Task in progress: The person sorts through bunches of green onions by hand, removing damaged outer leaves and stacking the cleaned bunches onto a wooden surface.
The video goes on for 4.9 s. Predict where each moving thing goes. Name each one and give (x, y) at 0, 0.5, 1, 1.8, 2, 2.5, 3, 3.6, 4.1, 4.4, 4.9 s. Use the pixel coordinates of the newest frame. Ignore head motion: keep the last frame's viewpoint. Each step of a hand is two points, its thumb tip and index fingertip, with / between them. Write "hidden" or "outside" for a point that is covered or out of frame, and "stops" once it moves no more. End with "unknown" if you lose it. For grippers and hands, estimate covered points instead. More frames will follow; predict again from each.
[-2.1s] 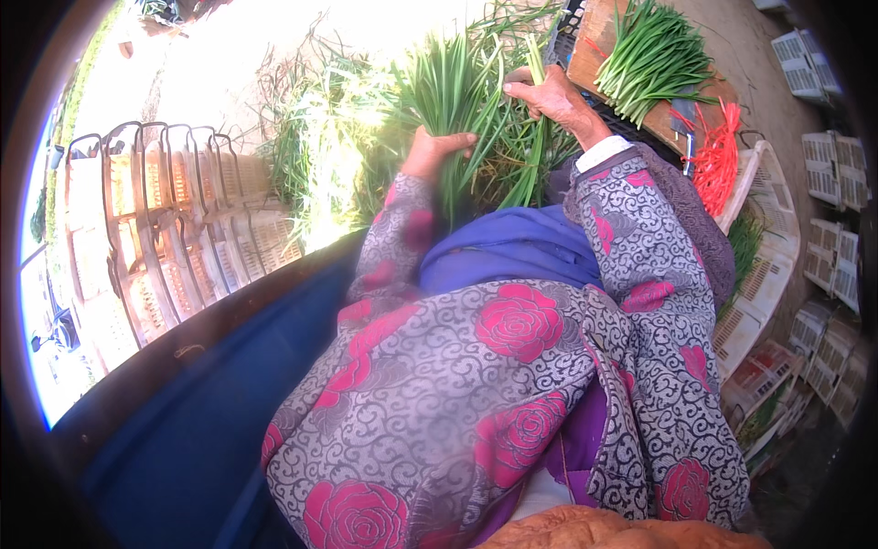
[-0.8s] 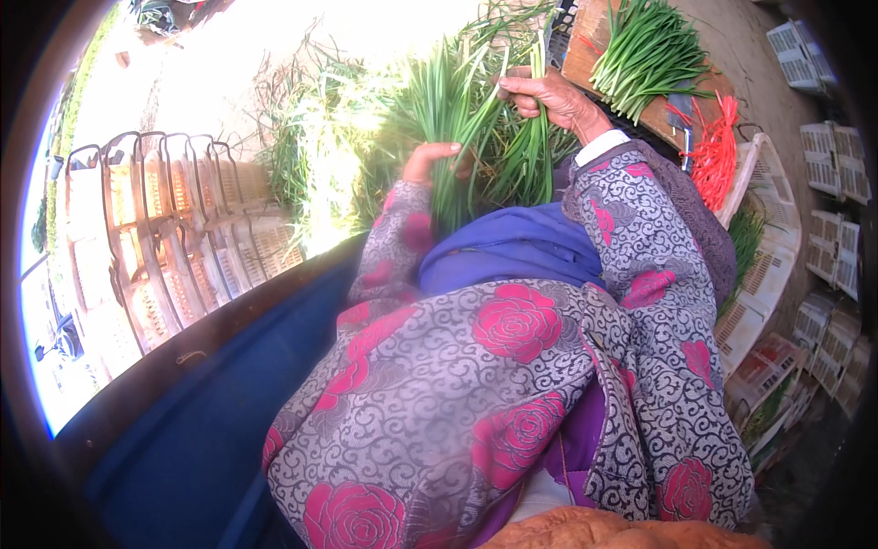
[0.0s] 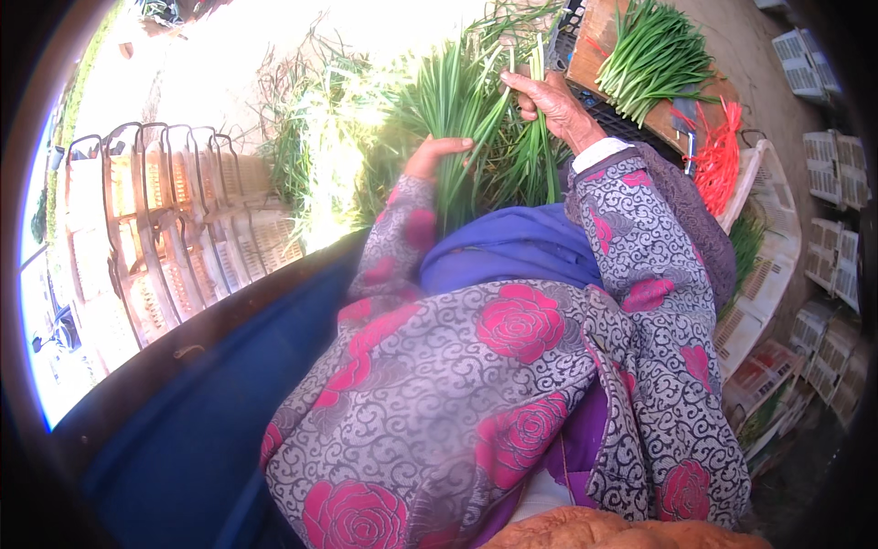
large bunch of green onions: (449, 114) (463, 108) (439, 107) (442, 110) (441, 109) (430, 104) (453, 110) (423, 99) (418, 106) (418, 106) (442, 109)
small bunch of green onions: (539, 135) (537, 140) (593, 125) (533, 134) (578, 135) (554, 134) (553, 140) (578, 139) (585, 132) (592, 126) (535, 136)
left hand: (466, 141)/(471, 143) (483, 145)/(484, 132) (463, 132)/(459, 122) (465, 136)/(463, 123) (461, 134)/(465, 118) (452, 134)/(449, 127) (461, 145)/(465, 130) (445, 129)/(440, 115) (439, 130)/(438, 114) (438, 130)/(435, 115) (457, 132)/(460, 128)
right hand: (505, 78)/(504, 81) (501, 87)/(506, 93) (569, 68)/(578, 71) (500, 90)/(505, 92) (542, 75)/(552, 87) (517, 91)/(521, 87) (507, 96)/(514, 86) (552, 102)/(559, 100) (570, 70)/(577, 71) (581, 90)/(582, 83) (504, 83)/(509, 89)

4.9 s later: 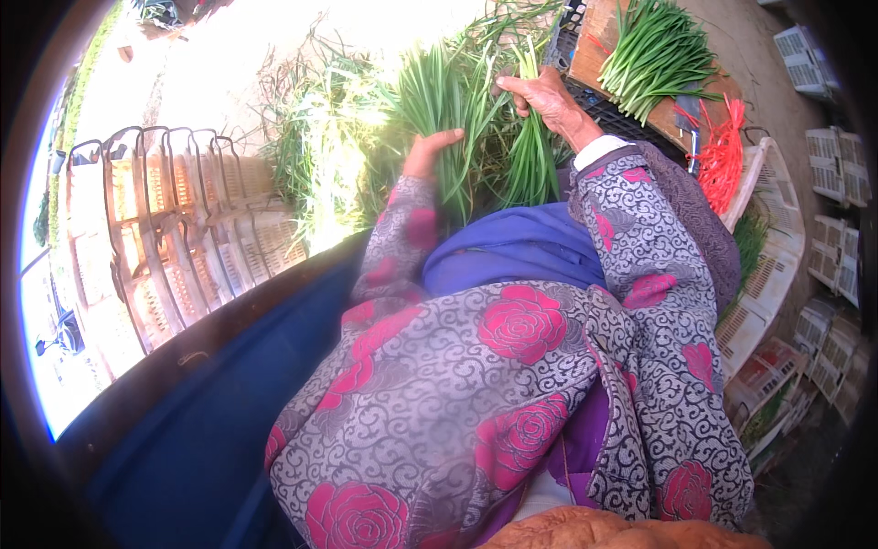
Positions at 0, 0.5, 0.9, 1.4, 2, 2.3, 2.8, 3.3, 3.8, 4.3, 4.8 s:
small bunch of green onions: (532, 135) (527, 142) (531, 150) (528, 145) (531, 123) (539, 143) (567, 122) (527, 135) (531, 122) (570, 122) (563, 119)
left hand: (455, 132)/(458, 128) (465, 132)/(466, 121) (457, 115)/(456, 110) (478, 129)/(474, 112) (477, 129)/(473, 110) (470, 129)/(467, 112) (450, 128)/(447, 112) (455, 130)/(460, 117) (472, 142)/(472, 123) (462, 134)/(462, 126) (462, 138)/(460, 129)
right hand: (499, 82)/(505, 88) (488, 102)/(492, 101) (487, 120)/(495, 119) (485, 110)/(490, 107) (516, 60)/(517, 54) (491, 105)/(499, 105) (535, 77)/(530, 76) (505, 79)/(510, 89) (488, 68)/(496, 65) (541, 61)/(546, 53) (533, 74)/(534, 70)

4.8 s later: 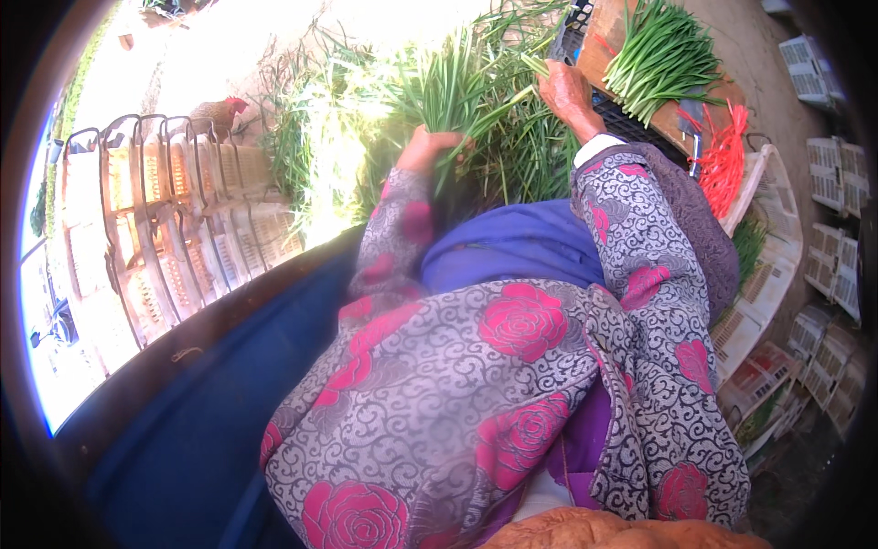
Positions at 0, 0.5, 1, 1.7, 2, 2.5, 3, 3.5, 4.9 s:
large bunch of green onions: (446, 107) (447, 104) (457, 107) (454, 107) (466, 110) (470, 110) (469, 101) (418, 96) (468, 112)
small bunch of green onions: (569, 124) (542, 138) (558, 123) (568, 137) (534, 134) (533, 142) (538, 150) (542, 151) (545, 153)
left hand: (468, 138)/(467, 129) (469, 130)/(468, 122) (470, 135)/(477, 125) (472, 127)/(469, 124) (481, 133)/(483, 127) (480, 132)/(483, 126) (485, 118)/(485, 113) (434, 104)/(426, 101) (487, 145)/(486, 137)
right hand: (541, 77)/(543, 73) (518, 68)/(516, 76) (536, 62)/(534, 63) (538, 87)/(545, 88) (509, 78)/(511, 79) (498, 96)/(503, 88) (499, 117)/(500, 114) (507, 132)/(510, 124) (507, 117)/(513, 113)

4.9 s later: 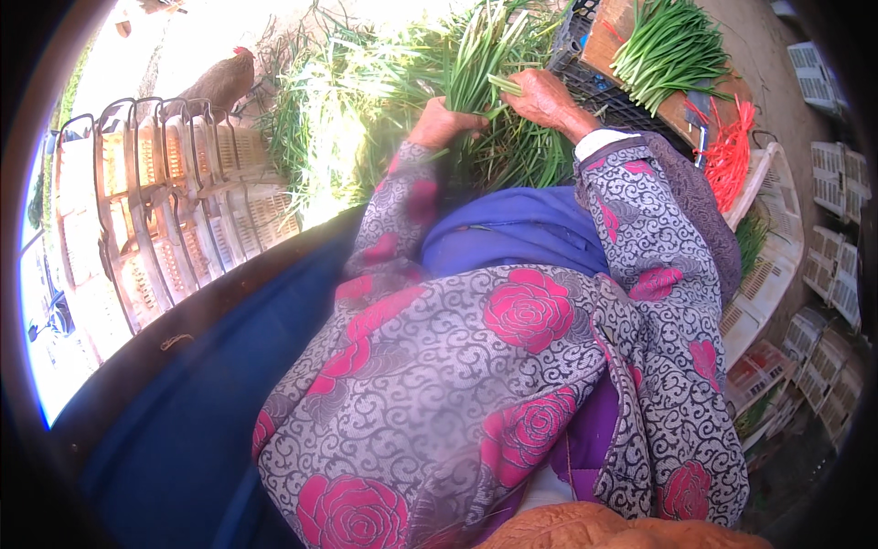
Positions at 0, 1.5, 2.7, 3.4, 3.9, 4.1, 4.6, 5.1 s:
large bunch of green onions: (468, 88) (469, 89) (443, 83) (446, 89) (415, 87) (370, 81) (465, 90) (469, 88)
small bunch of green onions: (546, 132) (540, 117) (540, 111) (544, 127) (600, 109) (611, 105) (537, 116) (543, 128)
left hand: (486, 122)/(485, 113) (474, 105)/(493, 107) (459, 100)/(463, 101) (466, 113)/(465, 103) (435, 103)/(434, 99) (396, 97)/(403, 98) (477, 109)/(481, 106) (487, 109)/(486, 99)
right hand: (507, 94)/(514, 91) (508, 55)/(516, 62) (550, 42)/(539, 49) (509, 87)/(512, 85) (574, 96)/(579, 90) (589, 93)/(595, 87) (516, 62)/(514, 63) (505, 81)/(509, 81)

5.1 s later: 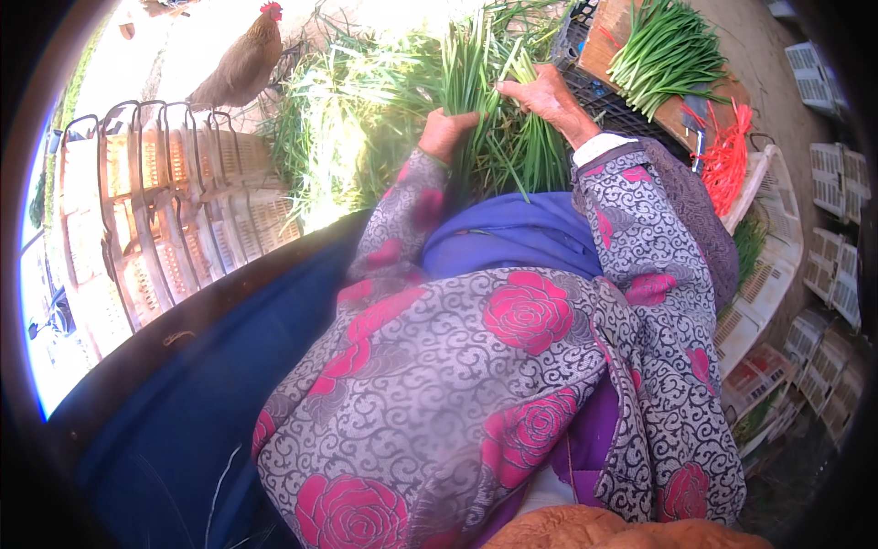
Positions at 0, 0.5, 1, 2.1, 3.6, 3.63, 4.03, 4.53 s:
large bunch of green onions: (465, 93) (444, 93) (468, 97) (461, 99) (467, 100) (466, 100) (454, 99) (460, 92)
small bunch of green onions: (538, 132) (557, 127) (534, 129) (542, 127) (538, 134) (538, 134) (560, 129) (543, 132)
left hand: (483, 114)/(482, 103) (457, 118)/(458, 111) (484, 119)/(481, 109) (475, 114)/(481, 111) (489, 103)/(490, 102) (486, 103)/(488, 102) (477, 101)/(477, 102) (489, 107)/(482, 97)
right hand: (500, 86)/(504, 86) (519, 93)/(521, 93) (505, 80)/(506, 80) (507, 80)/(509, 71) (503, 88)/(510, 97) (509, 80)/(518, 88) (523, 76)/(534, 85) (506, 90)/(510, 96)

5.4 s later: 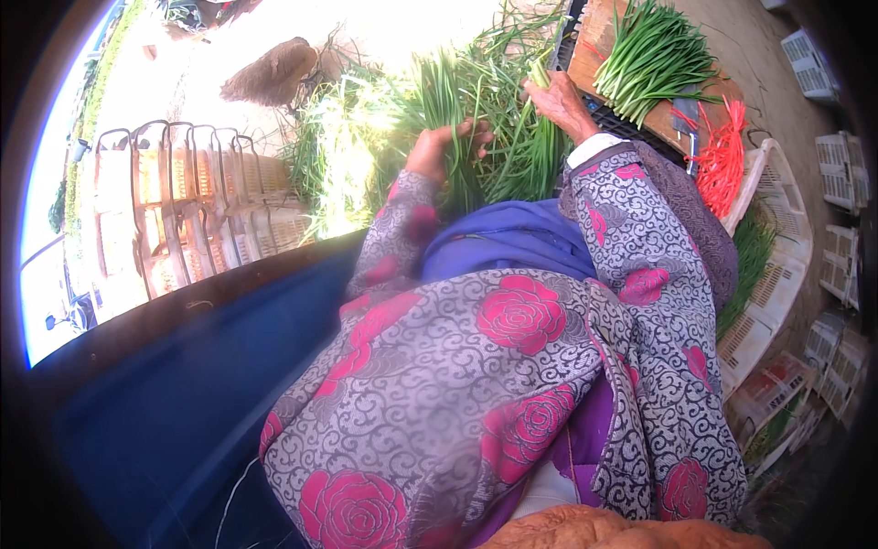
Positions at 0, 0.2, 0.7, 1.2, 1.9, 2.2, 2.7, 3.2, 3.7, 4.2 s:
large bunch of green onions: (447, 115) (457, 117) (452, 117) (449, 120) (455, 117) (450, 119) (443, 121) (462, 126) (475, 130) (416, 130)
small bunch of green onions: (546, 135) (544, 127) (529, 136) (551, 130) (523, 144) (520, 148) (551, 141) (522, 138) (528, 138) (547, 128)
left hand: (465, 125)/(476, 122) (468, 131)/(484, 127) (464, 129)/(469, 124) (465, 133)/(470, 135) (475, 132)/(478, 124) (473, 133)/(473, 121) (465, 133)/(463, 126) (477, 142)/(481, 133) (479, 150)/(495, 144) (445, 146)/(450, 140)
right hand: (520, 86)/(521, 84) (516, 71)/(522, 75) (493, 90)/(503, 95) (522, 85)/(532, 84) (487, 109)/(487, 102) (487, 115)/(482, 103) (521, 97)/(524, 95) (496, 100)/(501, 96) (493, 87)/(498, 87) (519, 75)/(533, 79)

